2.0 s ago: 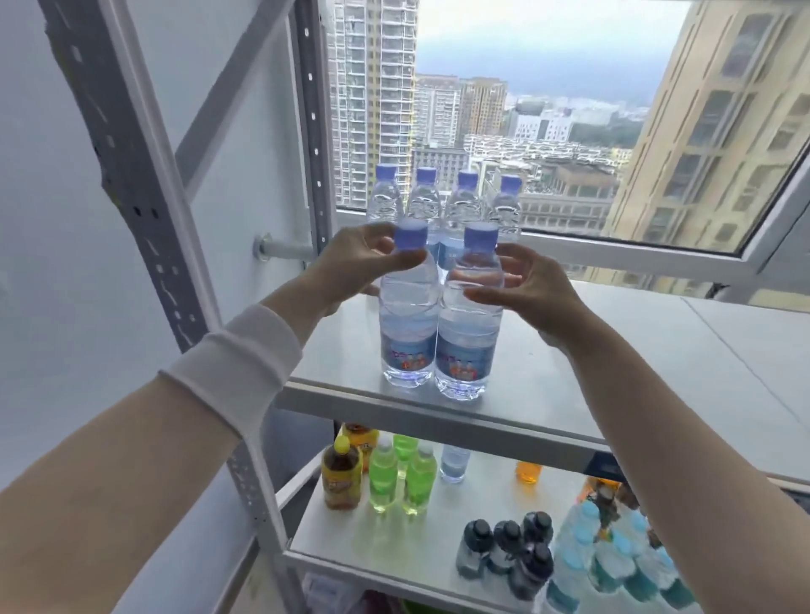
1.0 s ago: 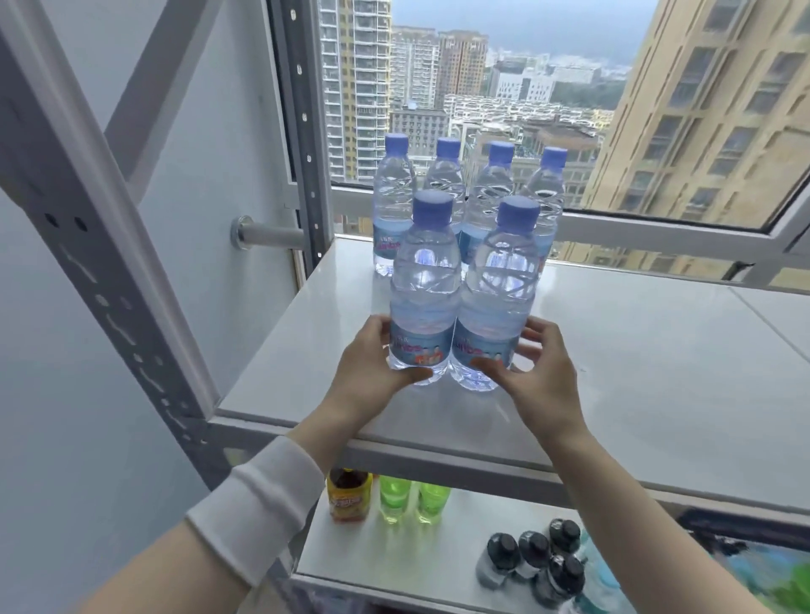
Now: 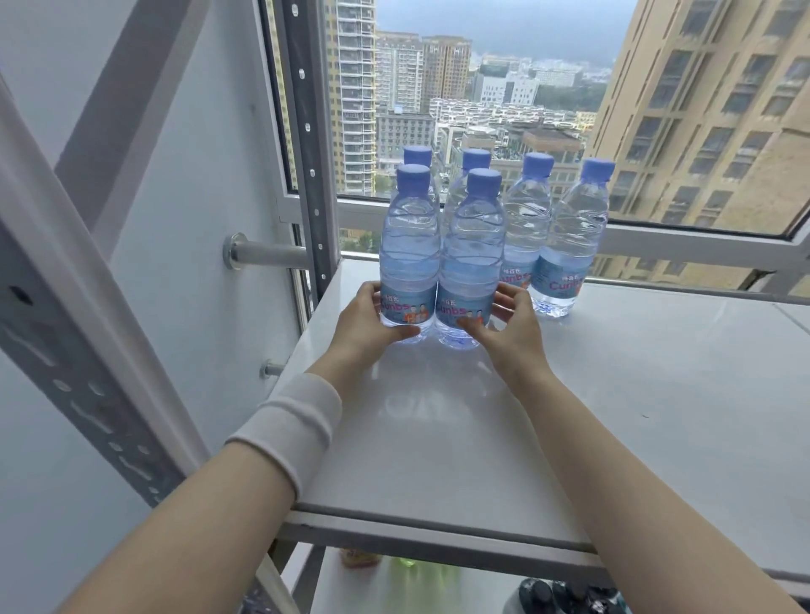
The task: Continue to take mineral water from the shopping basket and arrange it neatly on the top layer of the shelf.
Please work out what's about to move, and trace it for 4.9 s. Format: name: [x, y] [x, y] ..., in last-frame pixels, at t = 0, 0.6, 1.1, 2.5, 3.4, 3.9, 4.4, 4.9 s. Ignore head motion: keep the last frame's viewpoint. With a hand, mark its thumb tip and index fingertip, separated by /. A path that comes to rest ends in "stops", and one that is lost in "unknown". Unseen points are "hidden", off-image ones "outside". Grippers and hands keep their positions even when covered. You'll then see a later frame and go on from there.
left hand: [418, 329]/[391, 287] [418, 320]/[391, 280] [421, 327]/[386, 275] outside outside outside outside outside
right hand: [455, 315]/[488, 285] [454, 309]/[485, 278] [450, 316]/[487, 277] outside outside outside outside outside

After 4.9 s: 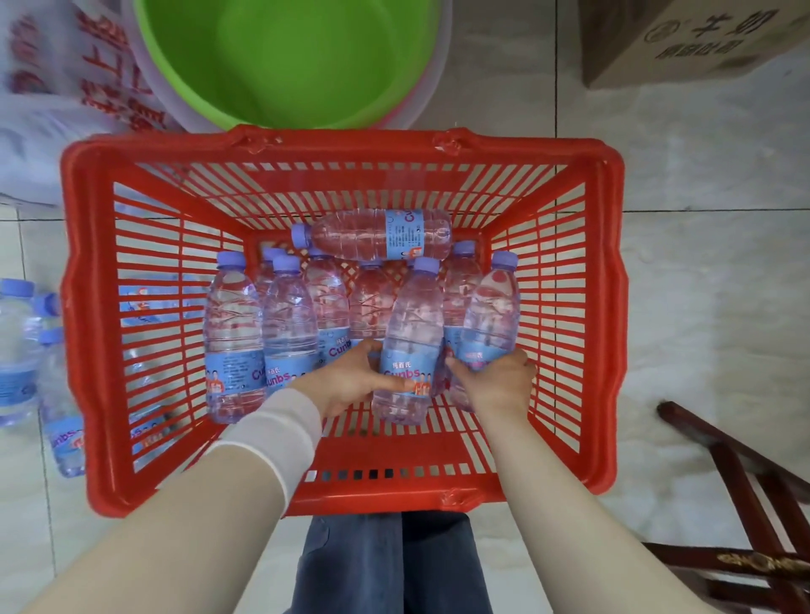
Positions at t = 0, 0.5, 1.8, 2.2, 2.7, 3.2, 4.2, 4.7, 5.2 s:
blue-capped water bottle: [411, 342] [408, 388] hidden hidden hidden hidden hidden hidden hidden
blue-capped water bottle: [487, 329] [502, 379] hidden hidden hidden hidden hidden hidden hidden
left hand: [412, 386]/[396, 353] [416, 461]/[406, 415] unknown
right hand: [453, 355]/[508, 353] [476, 441]/[491, 415] unknown

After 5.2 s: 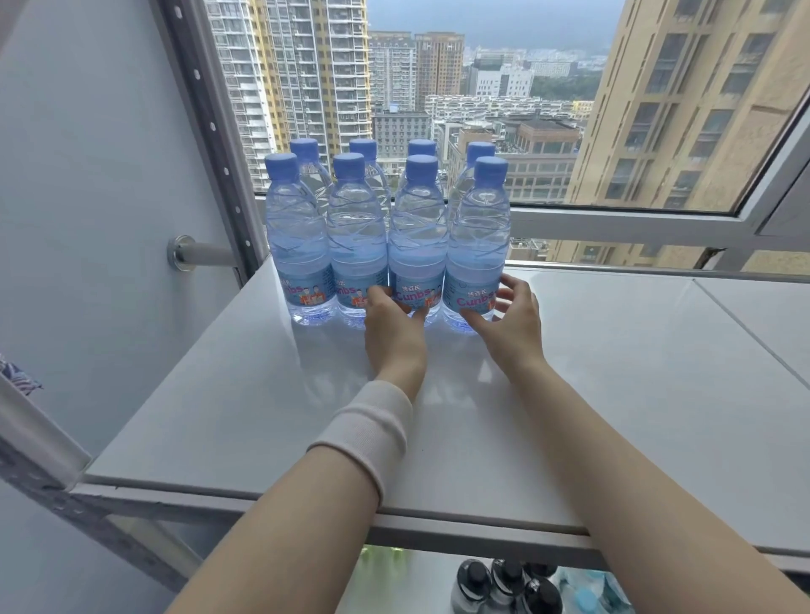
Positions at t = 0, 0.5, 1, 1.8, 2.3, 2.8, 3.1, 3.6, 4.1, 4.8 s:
left hand: [423, 303]/[396, 294] [425, 302]/[399, 295] [433, 330]/[402, 300] outside outside outside outside outside outside outside
right hand: [460, 306]/[494, 275] [456, 305]/[492, 275] [469, 333]/[509, 288] outside outside outside outside outside outside outside

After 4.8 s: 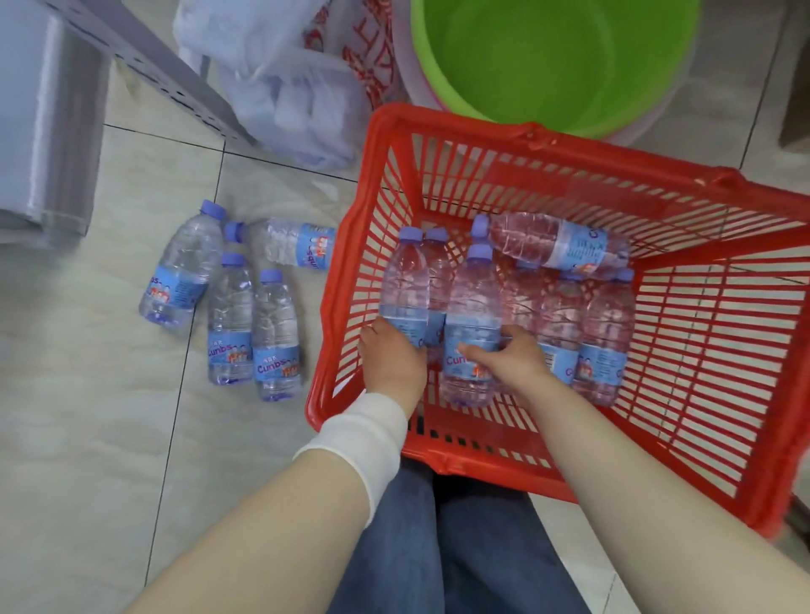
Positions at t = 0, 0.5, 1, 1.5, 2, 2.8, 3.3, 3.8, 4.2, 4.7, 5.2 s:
blue-capped water bottle: [404, 297] [404, 295] [449, 337] hidden hidden hidden hidden hidden hidden hidden hidden
blue-capped water bottle: [472, 327] [501, 332] [507, 353] hidden hidden hidden hidden hidden hidden hidden hidden
left hand: [418, 346]/[381, 323] [425, 349]/[377, 316] [464, 375]/[446, 356] unknown
right hand: [455, 345]/[495, 328] [472, 358]/[525, 336] [497, 385]/[508, 365] unknown

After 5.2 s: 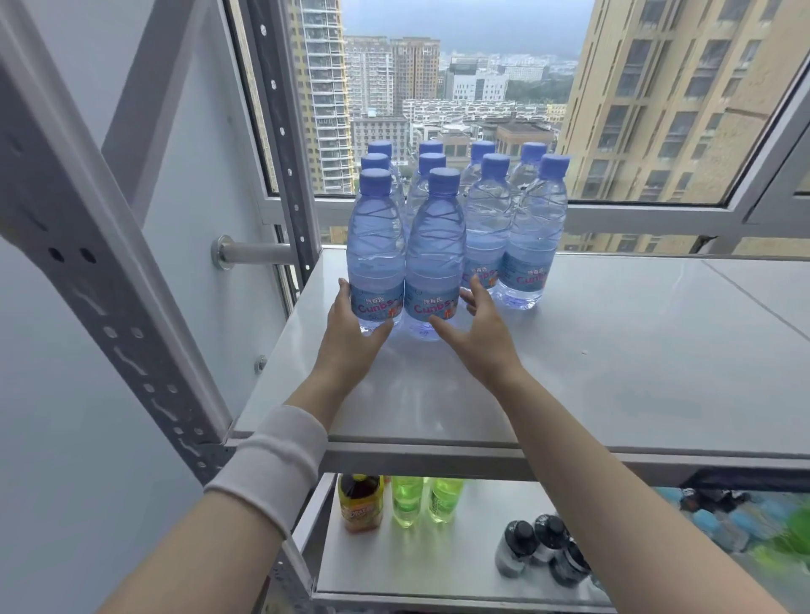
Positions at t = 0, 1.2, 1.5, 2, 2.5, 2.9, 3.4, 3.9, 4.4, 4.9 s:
left hand: [397, 321]/[360, 282] outside outside outside outside outside outside outside outside outside
right hand: [428, 319]/[470, 276] outside outside outside outside outside outside outside outside outside

